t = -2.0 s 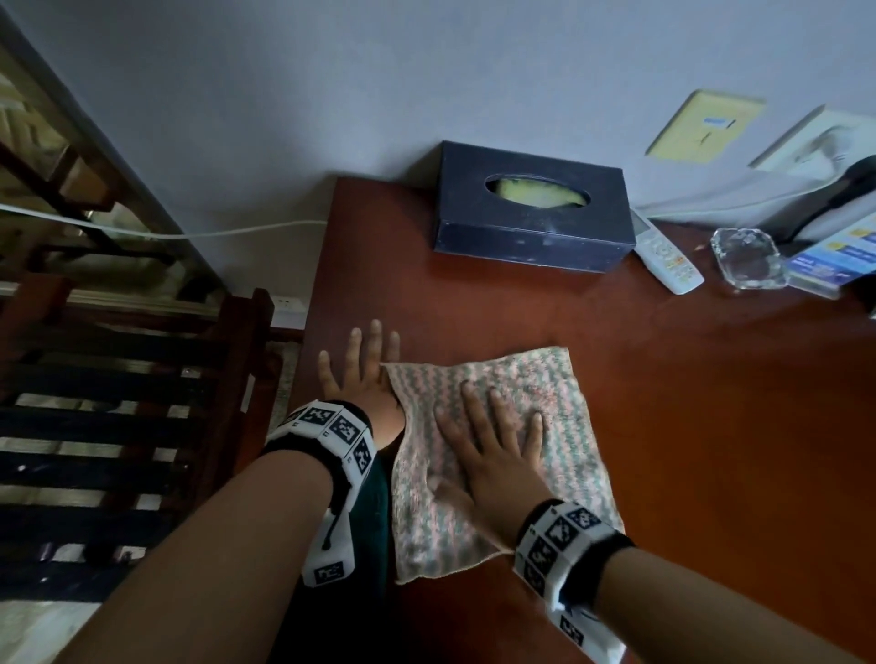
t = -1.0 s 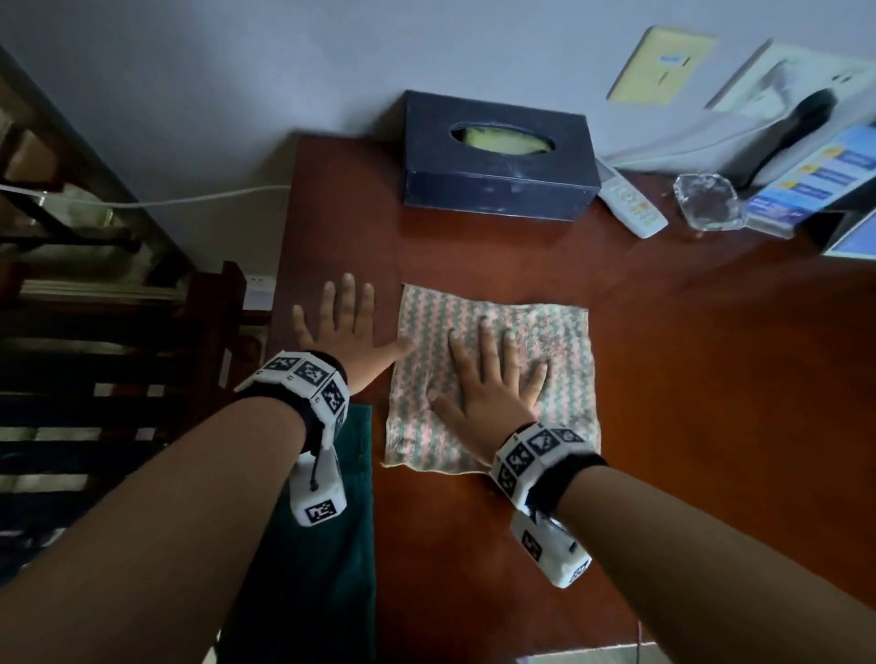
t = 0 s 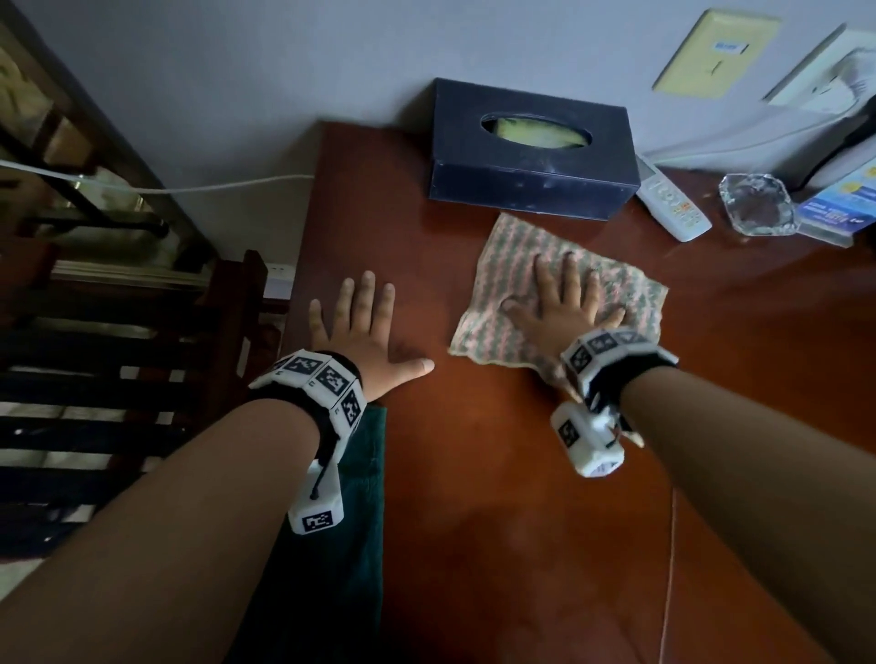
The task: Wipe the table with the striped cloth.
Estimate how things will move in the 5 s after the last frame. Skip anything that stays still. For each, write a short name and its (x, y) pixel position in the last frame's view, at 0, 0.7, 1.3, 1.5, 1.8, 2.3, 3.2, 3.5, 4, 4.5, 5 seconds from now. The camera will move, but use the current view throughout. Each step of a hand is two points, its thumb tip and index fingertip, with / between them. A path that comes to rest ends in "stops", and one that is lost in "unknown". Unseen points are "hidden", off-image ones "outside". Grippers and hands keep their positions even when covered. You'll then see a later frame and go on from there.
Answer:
pink and green striped cloth: (561, 308) (527, 433) (508, 428) (504, 352) (510, 388) (512, 544) (519, 570) (605, 579) (548, 591) (643, 564) (614, 455)
left hand: (434, 360)/(387, 283) (426, 350)/(390, 283) (391, 372)/(385, 316) (389, 369)/(384, 315) (392, 371)/(387, 317) (394, 368)/(386, 316) (407, 365)/(393, 315) (447, 407)/(434, 353) (446, 401)/(435, 350) (449, 400)/(436, 347) (503, 319)/(495, 271)
right hand: (502, 301)/(535, 260) (450, 446)/(480, 373) (400, 449)/(403, 384) (403, 372)/(406, 316) (409, 412)/(418, 352) (414, 597)/(416, 517) (421, 637)/(418, 548) (510, 619)/(520, 538) (430, 648)/(441, 559) (556, 568)/(568, 490) (521, 456)/(527, 392)

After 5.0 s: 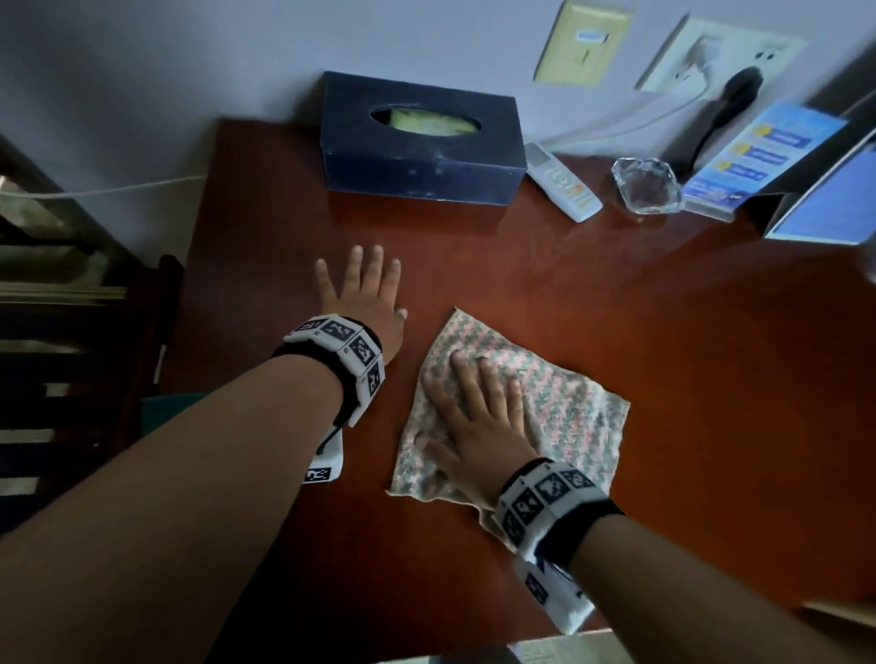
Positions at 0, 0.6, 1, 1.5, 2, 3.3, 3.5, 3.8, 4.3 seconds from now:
pink and green striped cloth: (506, 424) (563, 305) (529, 271) (510, 286) (590, 282) (587, 318) (572, 362) (553, 447) (598, 386)
left hand: (400, 303)/(392, 257) (403, 295)/(389, 253) (404, 294)/(388, 252) (403, 296)/(388, 253) (405, 294)/(388, 254) (434, 355)/(422, 308) (435, 365)/(424, 314) stops
right hand: (418, 433)/(424, 371) (476, 290)/(494, 248) (461, 268)/(464, 228) (425, 289)/(431, 246) (533, 271)/(543, 231) (524, 316)/(539, 275) (498, 359)/(512, 311) (463, 474)/(467, 407) (529, 382)/(547, 332)

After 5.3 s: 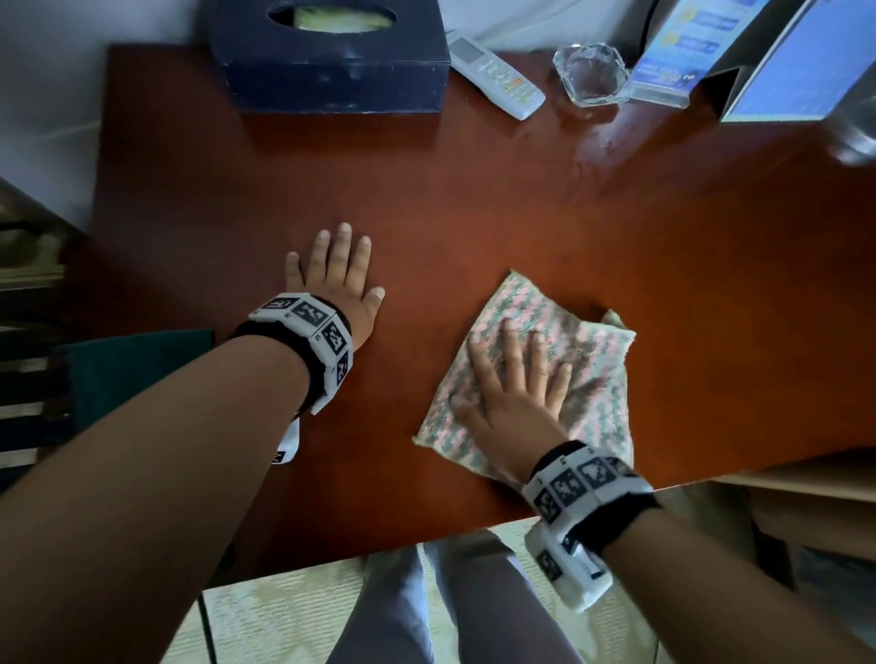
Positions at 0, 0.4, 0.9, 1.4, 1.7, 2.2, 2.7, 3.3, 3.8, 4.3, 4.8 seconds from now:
pink and green striped cloth: (537, 383) (490, 445) (641, 423) (517, 451) (561, 432) (593, 312) (561, 220) (542, 187) (578, 187) (587, 181) (627, 220)
left hand: (377, 282)/(360, 235) (376, 287)/(361, 239) (377, 283)/(360, 236) (377, 287)/(362, 235) (382, 253)/(365, 228) (444, 214)/(424, 170) (444, 215)/(420, 172) (454, 202)/(424, 165) (446, 218)/(423, 172) stops
right hand: (450, 393)/(471, 333) (394, 502)/(391, 437) (569, 453)/(573, 389) (417, 518)/(416, 449) (498, 461)/(485, 411) (529, 330)/(529, 273) (493, 215)/(494, 171) (461, 174)/(466, 130) (527, 201)/(520, 157) (509, 193)/(512, 150) (561, 243)/(557, 194)

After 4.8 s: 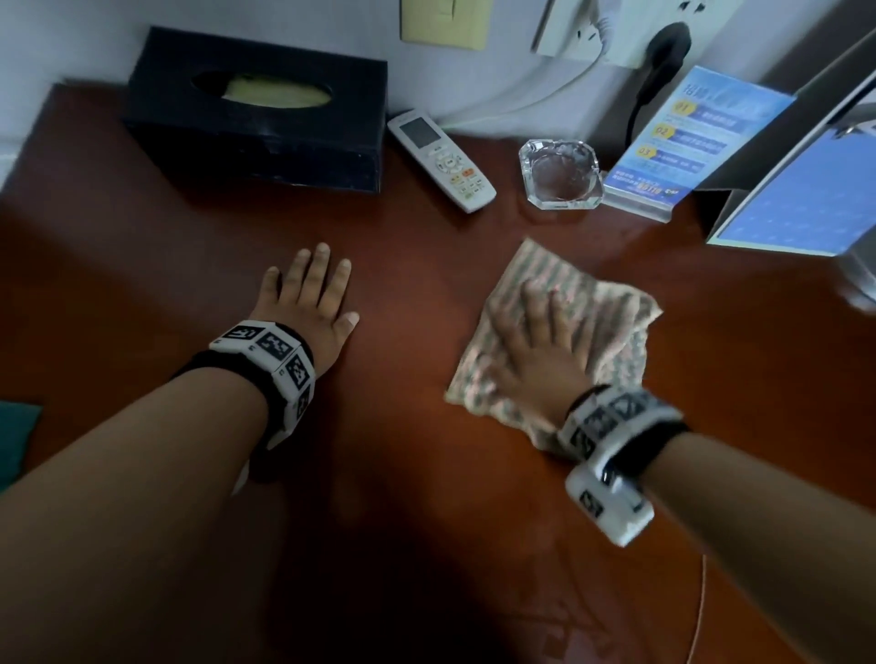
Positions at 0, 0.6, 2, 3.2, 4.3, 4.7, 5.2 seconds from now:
pink and green striped cloth: (558, 349) (563, 311) (545, 498) (505, 597) (666, 601) (651, 504) (637, 364)
left hand: (354, 310)/(339, 257) (421, 397)/(407, 336) (420, 392)/(407, 336) (421, 397)/(409, 339) (427, 386)/(409, 332) (498, 342)/(484, 290) (512, 333)/(495, 286)
right hand: (479, 360)/(488, 303) (493, 314)/(499, 267) (450, 520)/(459, 449) (383, 623)/(395, 537) (570, 581)/(596, 504) (552, 475)/(579, 414) (544, 335)/(563, 288)

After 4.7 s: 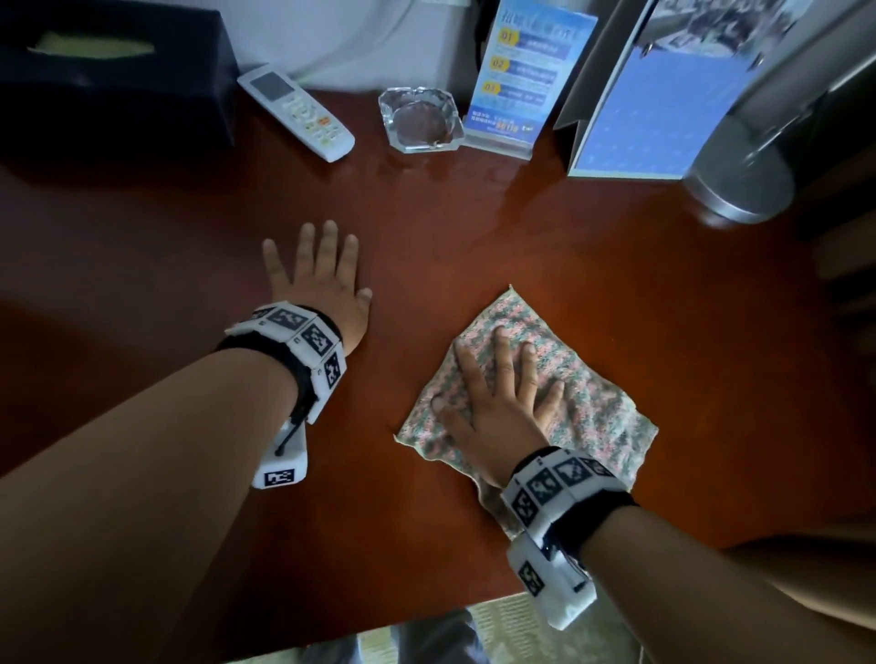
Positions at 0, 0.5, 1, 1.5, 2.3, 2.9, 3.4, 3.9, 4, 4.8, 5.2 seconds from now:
pink and green striped cloth: (526, 411) (509, 289) (510, 228) (464, 231) (535, 232) (505, 246) (551, 257) (551, 411) (548, 363) (591, 447) (604, 323)
left hand: (368, 280)/(350, 232) (386, 273)/(365, 231) (386, 277)/(365, 231) (385, 279)/(363, 244) (387, 274)/(366, 231) (387, 275)/(365, 232) (388, 275)/(367, 232) (391, 273)/(367, 232) (394, 276)/(370, 230) (457, 352)/(430, 304) (469, 355)/(431, 308)
right hand: (434, 400)/(456, 341) (417, 272)/(434, 227) (446, 208)/(463, 164) (372, 219)/(377, 183) (467, 231)/(478, 192) (423, 258)/(427, 209) (486, 254)/(498, 211) (468, 453)/(455, 384) (479, 391)/(473, 330) (506, 508)/(494, 432) (542, 336)/(545, 281)

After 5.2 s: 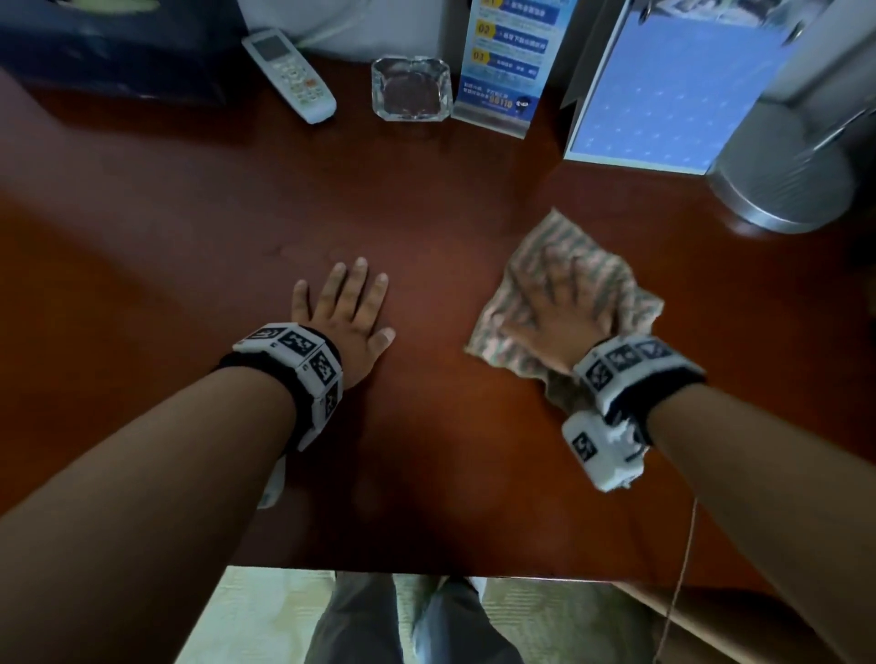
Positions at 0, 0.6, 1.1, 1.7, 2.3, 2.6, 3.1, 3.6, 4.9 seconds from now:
pink and green striped cloth: (567, 318) (505, 458) (575, 475) (538, 508) (602, 447) (602, 382) (581, 354) (543, 289) (617, 273)
left hand: (398, 325)/(383, 277) (391, 322)/(384, 274) (392, 322)/(385, 272) (392, 324)/(384, 273) (394, 322)/(384, 274) (418, 276)/(397, 250) (458, 262)/(437, 216) stops
right hand: (495, 322)/(512, 265) (399, 480)/(415, 406) (472, 465)/(511, 403) (444, 530)/(466, 456) (505, 434)/(540, 376) (500, 355)/(537, 303) (522, 320)/(532, 264) (480, 261)/(481, 204) (550, 230)/(583, 192)

